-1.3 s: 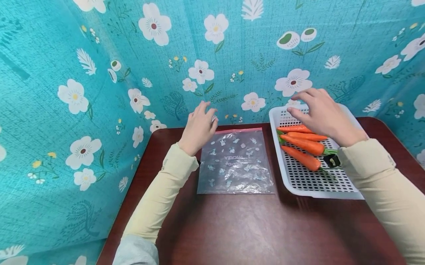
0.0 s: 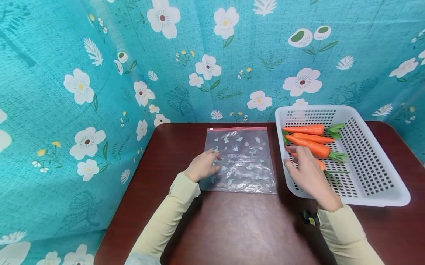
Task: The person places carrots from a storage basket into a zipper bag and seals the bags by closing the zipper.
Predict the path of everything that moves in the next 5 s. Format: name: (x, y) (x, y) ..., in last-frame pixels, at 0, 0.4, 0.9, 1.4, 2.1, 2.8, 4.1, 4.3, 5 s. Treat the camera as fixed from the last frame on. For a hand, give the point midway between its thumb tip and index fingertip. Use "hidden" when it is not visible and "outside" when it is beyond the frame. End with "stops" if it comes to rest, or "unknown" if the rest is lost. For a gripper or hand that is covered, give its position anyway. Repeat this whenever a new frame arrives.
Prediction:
clear zipper bag with red seal: (239, 160) (239, 160) (239, 160) (239, 160) (240, 164) (241, 173) (240, 177) (241, 177) (243, 180)
left hand: (223, 164) (226, 166) (227, 166) (226, 167) (227, 171) (227, 180) (222, 152) stops
right hand: (292, 153) (285, 162) stops

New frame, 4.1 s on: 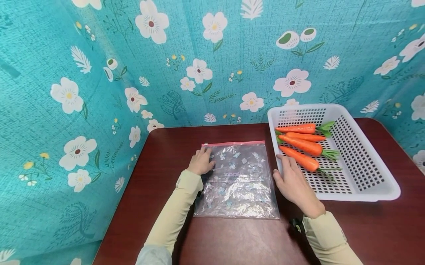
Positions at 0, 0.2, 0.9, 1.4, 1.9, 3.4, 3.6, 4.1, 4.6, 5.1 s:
clear zipper bag with red seal: (236, 179) (236, 179) (238, 182) (241, 185) (243, 189) (233, 173) (232, 166) (235, 167) (237, 167) (239, 168)
left hand: (216, 155) (215, 155) (216, 156) (215, 155) (214, 159) (206, 149) (204, 145) (208, 146) (216, 155) (223, 161)

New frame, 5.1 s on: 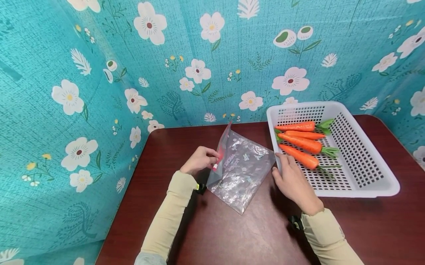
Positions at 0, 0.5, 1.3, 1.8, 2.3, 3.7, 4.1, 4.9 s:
clear zipper bag with red seal: (239, 167) (241, 167) (241, 169) (242, 169) (245, 169) (254, 181) (258, 180) (261, 180)
left hand: (223, 160) (228, 158) (234, 161) (240, 167) (243, 171) (229, 155) (229, 158) (231, 165)
right hand: (280, 160) (281, 161) (260, 149) (252, 144) (255, 145) (265, 154) (275, 155) (283, 163)

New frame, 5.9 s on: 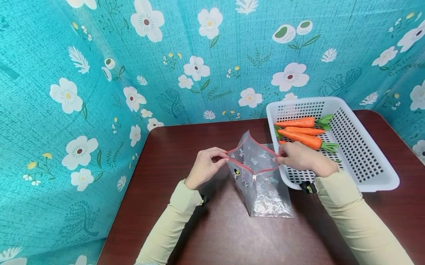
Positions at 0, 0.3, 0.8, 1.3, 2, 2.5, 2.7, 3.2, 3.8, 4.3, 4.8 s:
right hand: (282, 163) (281, 162) (282, 156) (293, 142) (313, 136) (311, 149) (309, 153) (309, 159) stops

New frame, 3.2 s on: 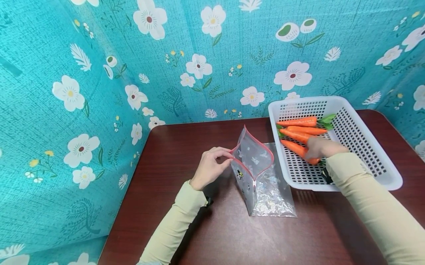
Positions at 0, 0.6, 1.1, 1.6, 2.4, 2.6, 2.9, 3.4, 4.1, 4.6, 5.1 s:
orange carrot with green leaves: (301, 151) (301, 154) (300, 154) (301, 154) (302, 145) (302, 143) (303, 138) (303, 131) (303, 123) (303, 117) (307, 109)

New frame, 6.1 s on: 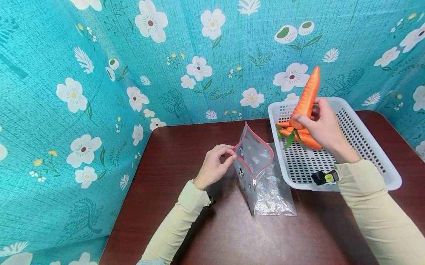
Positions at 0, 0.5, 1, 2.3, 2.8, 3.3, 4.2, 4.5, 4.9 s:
orange carrot with green leaves: (306, 101) (301, 100) (296, 101) (270, 119) (265, 124) (261, 130) (246, 146) stops
right hand: (304, 109) (297, 109) (291, 110) (269, 126) (265, 132) (263, 138) (265, 135) (267, 143) (270, 145)

